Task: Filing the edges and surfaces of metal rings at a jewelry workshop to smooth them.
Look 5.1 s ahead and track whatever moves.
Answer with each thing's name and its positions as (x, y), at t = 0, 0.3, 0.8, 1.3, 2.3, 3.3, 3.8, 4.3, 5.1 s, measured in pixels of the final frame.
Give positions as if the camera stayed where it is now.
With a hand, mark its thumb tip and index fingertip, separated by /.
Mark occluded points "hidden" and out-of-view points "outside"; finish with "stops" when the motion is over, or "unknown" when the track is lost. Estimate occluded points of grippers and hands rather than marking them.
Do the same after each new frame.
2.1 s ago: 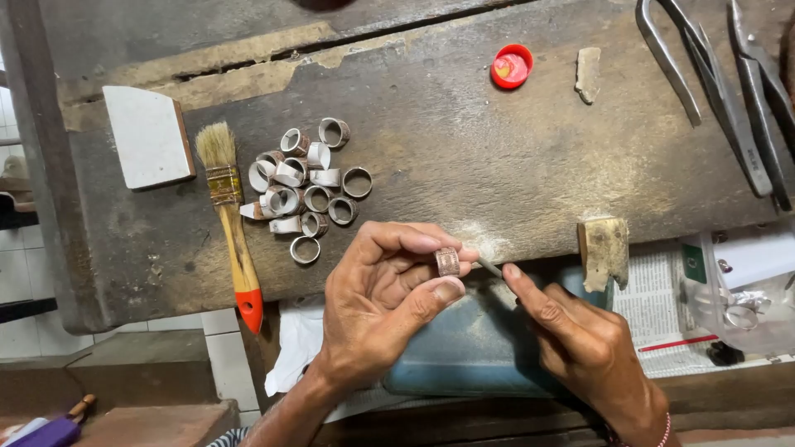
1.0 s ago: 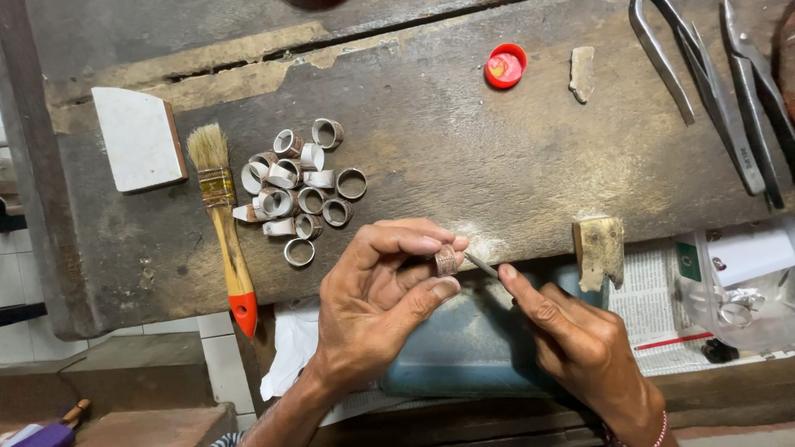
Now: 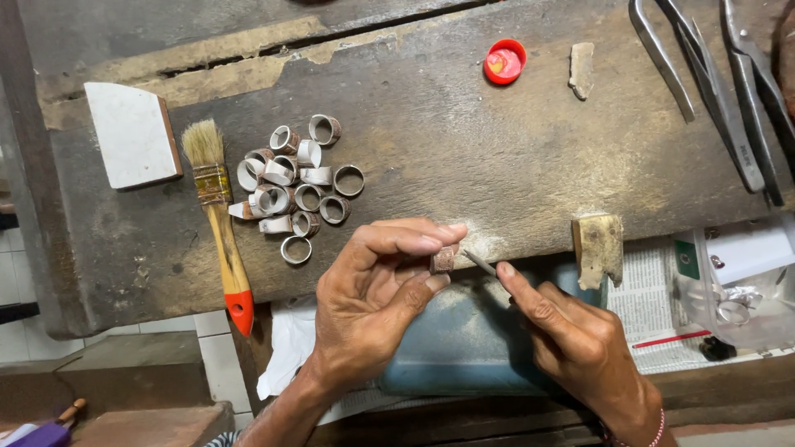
wide patterned metal ring: (443, 260) (443, 260) (444, 259) (416, 263) (397, 255) (426, 263) stops
slim metal hand file: (482, 263) (481, 264) (482, 263) (486, 266) (486, 265) (489, 272) (494, 272) (470, 276) (453, 273)
left hand: (444, 282)/(430, 251) (444, 283)/(426, 249) (444, 282)/(426, 247) (395, 266)/(426, 237) (372, 258)/(412, 227) (415, 253)/(431, 240) (435, 265)/(428, 225) (432, 267)/(425, 258) (433, 273)/(405, 277)
right hand: (529, 302)/(505, 271) (534, 301)/(505, 270) (531, 302)/(505, 270) (525, 309)/(505, 273) (524, 305)/(505, 273) (539, 313)/(514, 282) (540, 315)/(517, 284) (571, 313)/(493, 289) (538, 309)/(474, 283)

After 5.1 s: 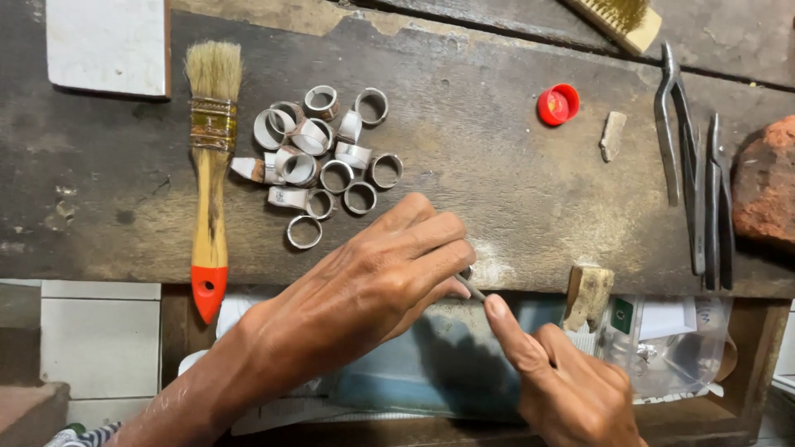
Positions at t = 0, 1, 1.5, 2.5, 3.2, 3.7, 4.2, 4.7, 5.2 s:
wide patterned metal ring: (465, 273) (461, 272) (463, 268) (455, 268) (452, 272) (451, 264) (446, 271) stops
slim metal hand file: (472, 289) (473, 284) (470, 278) (464, 283) (465, 278) (484, 271) (487, 291) (462, 293) (462, 269)
left hand: (470, 287)/(447, 286) (467, 281)/(444, 280) (465, 275)/(456, 269) (466, 282)/(453, 266) (460, 282)/(435, 278) (458, 278)/(468, 252) (444, 282)/(489, 221) (444, 287)/(475, 234) (442, 286)/(471, 230)
right hand: (554, 341)/(498, 304) (558, 337)/(495, 295) (559, 336)/(493, 299) (545, 337)/(491, 301) (542, 317)/(482, 284) (570, 319)/(516, 285) (539, 352)/(518, 315) (547, 351)/(492, 314) (537, 307)/(473, 274)

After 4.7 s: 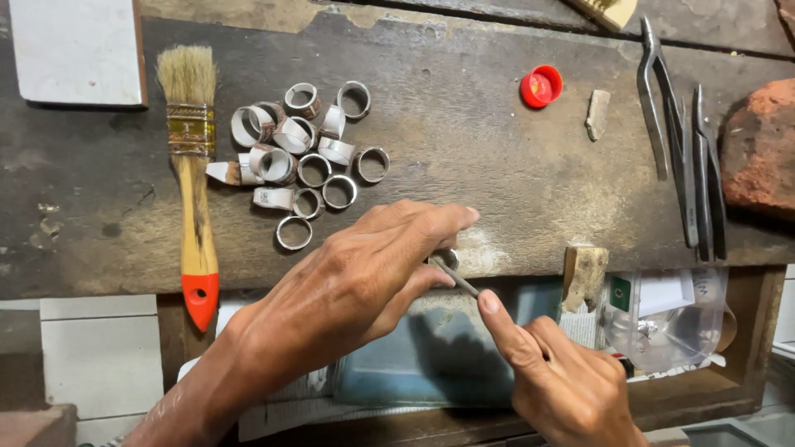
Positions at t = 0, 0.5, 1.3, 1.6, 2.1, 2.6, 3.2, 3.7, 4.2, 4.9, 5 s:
wide patterned metal ring: (443, 260) (445, 262) (473, 262) (484, 262) (475, 261) (467, 262) stops
slim metal hand file: (461, 281) (458, 256) (490, 266) (493, 270) (492, 272) (491, 271) (490, 289) (478, 293) (482, 281) (484, 291) (480, 289)
left hand: (441, 276)/(468, 219) (440, 274)/(464, 216) (484, 277)/(493, 260) (476, 271)/(484, 259) (491, 294)/(487, 242) (481, 291)/(481, 245) (460, 275)/(468, 257) (438, 259)/(458, 272) (461, 271)/(465, 258) (462, 263)/(466, 257) (457, 255)/(465, 257)
right hand: (549, 332)/(492, 299) (536, 288)/(470, 260) (516, 315)/(515, 284) (522, 315)/(518, 284) (522, 315)/(519, 285) (517, 318)/(516, 286) (539, 338)/(520, 312) (554, 343)/(505, 308) (550, 325)/(510, 298) (549, 339)/(514, 312) (548, 337)/(506, 304)

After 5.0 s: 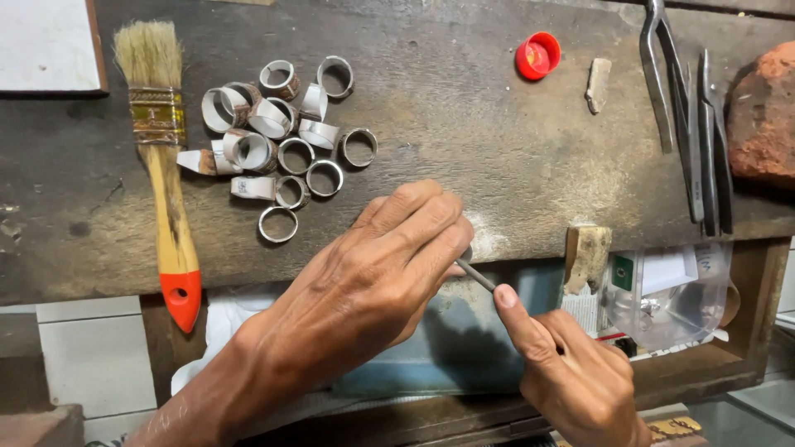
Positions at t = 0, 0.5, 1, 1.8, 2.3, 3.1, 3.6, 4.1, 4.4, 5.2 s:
slim metal hand file: (478, 276) (491, 277) (484, 265) (485, 271) (483, 265) (506, 245) (485, 274) (489, 270) (475, 258) (480, 266)
left hand: (452, 241)/(460, 244) (466, 262)/(461, 242) (461, 260)/(463, 242) (459, 258)/(454, 248) (457, 255)/(454, 246) (467, 271)/(468, 236) (470, 259)/(462, 243) (460, 265)/(472, 234) (445, 261)/(482, 210) (460, 249)/(477, 205)
right hand: (551, 323)/(506, 291) (563, 325)/(523, 297) (579, 312)/(520, 285) (570, 313)/(515, 290) (574, 304)/(517, 283) (570, 304)/(537, 272) (574, 319)/(518, 294) (573, 309)/(524, 290) (550, 305)/(507, 272) (560, 311)/(515, 285)

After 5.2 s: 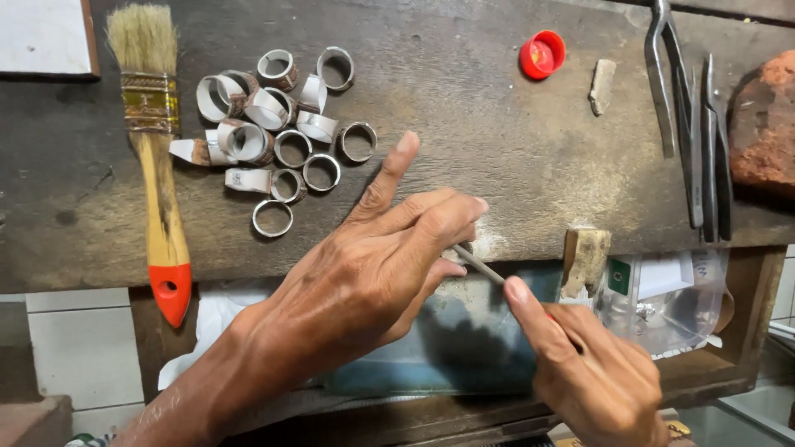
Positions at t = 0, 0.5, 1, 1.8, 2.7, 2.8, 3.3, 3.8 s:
slim metal hand file: (481, 267) (483, 268) (478, 271) (480, 256) (471, 246) (469, 247) (471, 250) (465, 272)
left hand: (461, 249)/(480, 206) (464, 251)/(483, 207) (467, 252)/(483, 209) (471, 254)/(486, 217) (461, 262)/(492, 213) (462, 258)/(492, 215) (457, 249)/(485, 227) (442, 247)/(485, 237)
right hand: (560, 314)/(516, 287) (575, 319)/(520, 288) (575, 330)/(511, 294) (555, 301)/(509, 270) (527, 282)/(488, 253) (526, 279)/(488, 254) (532, 294)/(485, 262) (535, 313)/(492, 287)

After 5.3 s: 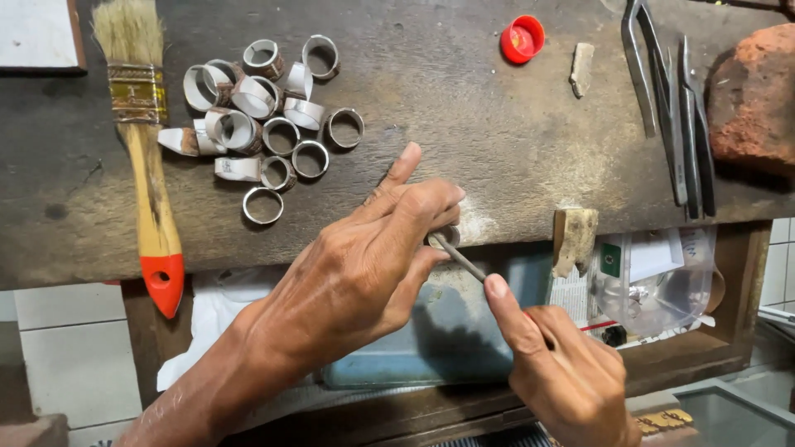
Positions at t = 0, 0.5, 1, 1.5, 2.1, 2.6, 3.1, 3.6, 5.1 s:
slim metal hand file: (462, 260) (460, 253) (502, 250) (460, 246) (451, 237) (450, 236) (447, 244) (449, 233) (456, 233)
right hand: (539, 319)/(494, 285) (532, 304)/(492, 273) (587, 306)/(539, 280) (529, 295)/(484, 264) (510, 271)/(464, 244) (507, 269)/(464, 243) (519, 277)/(473, 255) (505, 265)/(464, 238) (521, 265)/(476, 243)

